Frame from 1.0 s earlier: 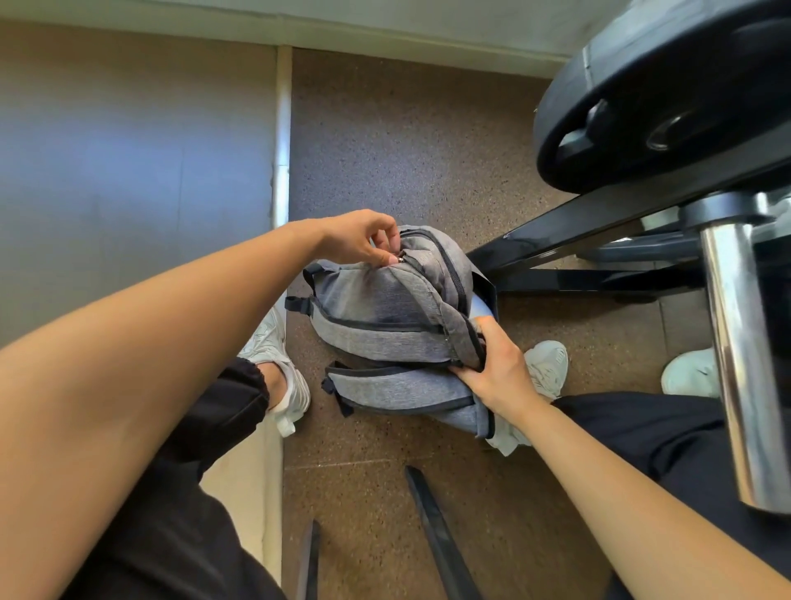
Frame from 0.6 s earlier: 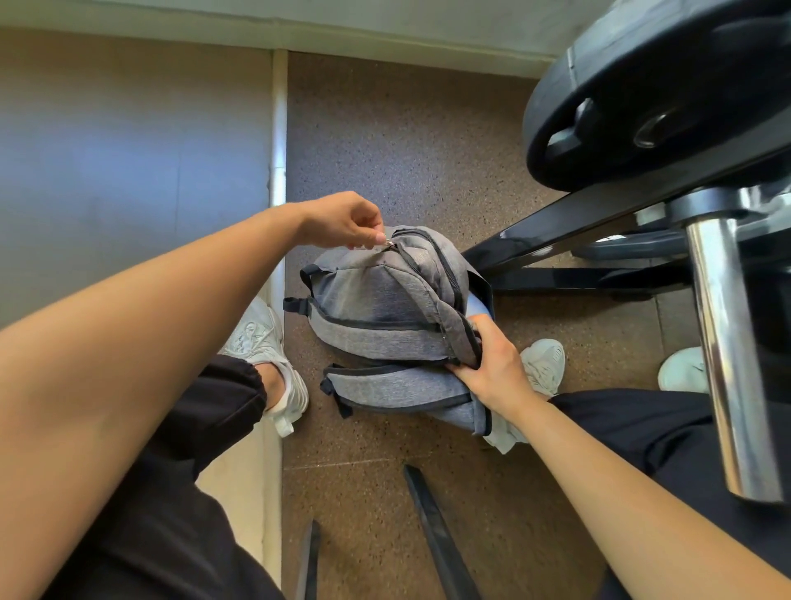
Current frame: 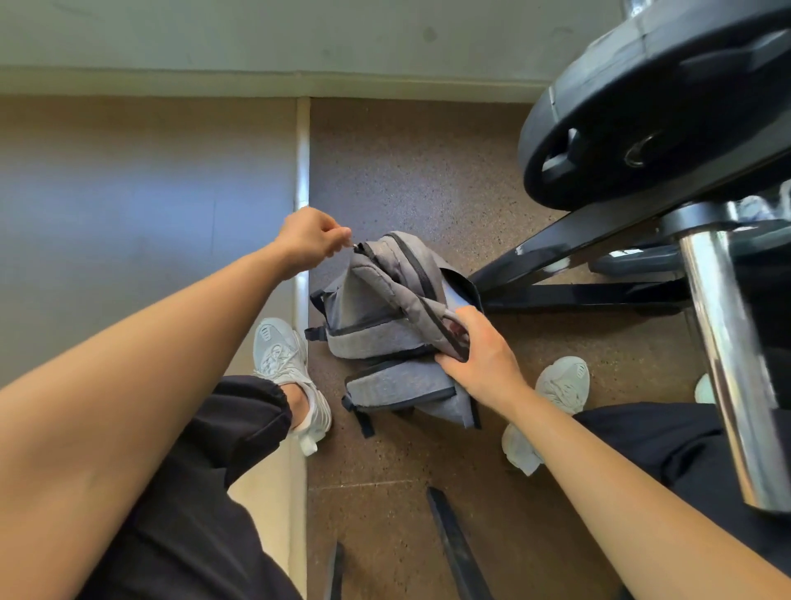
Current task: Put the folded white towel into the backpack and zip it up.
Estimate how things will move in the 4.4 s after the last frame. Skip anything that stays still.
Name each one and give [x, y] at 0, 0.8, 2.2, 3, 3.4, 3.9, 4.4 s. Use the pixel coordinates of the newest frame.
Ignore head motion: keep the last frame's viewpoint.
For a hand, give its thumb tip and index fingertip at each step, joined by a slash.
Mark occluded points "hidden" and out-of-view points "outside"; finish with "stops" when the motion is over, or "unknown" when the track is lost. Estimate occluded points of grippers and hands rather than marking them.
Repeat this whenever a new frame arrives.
gray backpack: [395, 328] [404, 306] [394, 298] [386, 288] [401, 297] [411, 289] [410, 289]
left hand: [348, 230]/[346, 247] [357, 200]/[343, 218] [325, 214]/[344, 204] [306, 219]/[327, 217] [395, 283]/[404, 247] [411, 283]/[413, 278] [411, 277]/[415, 270]
right hand: [435, 354]/[445, 322] [463, 247]/[468, 284] [360, 216]/[358, 215] [420, 291]/[416, 288] [450, 313]/[442, 309] [468, 332]/[463, 328] [453, 376]/[450, 376]

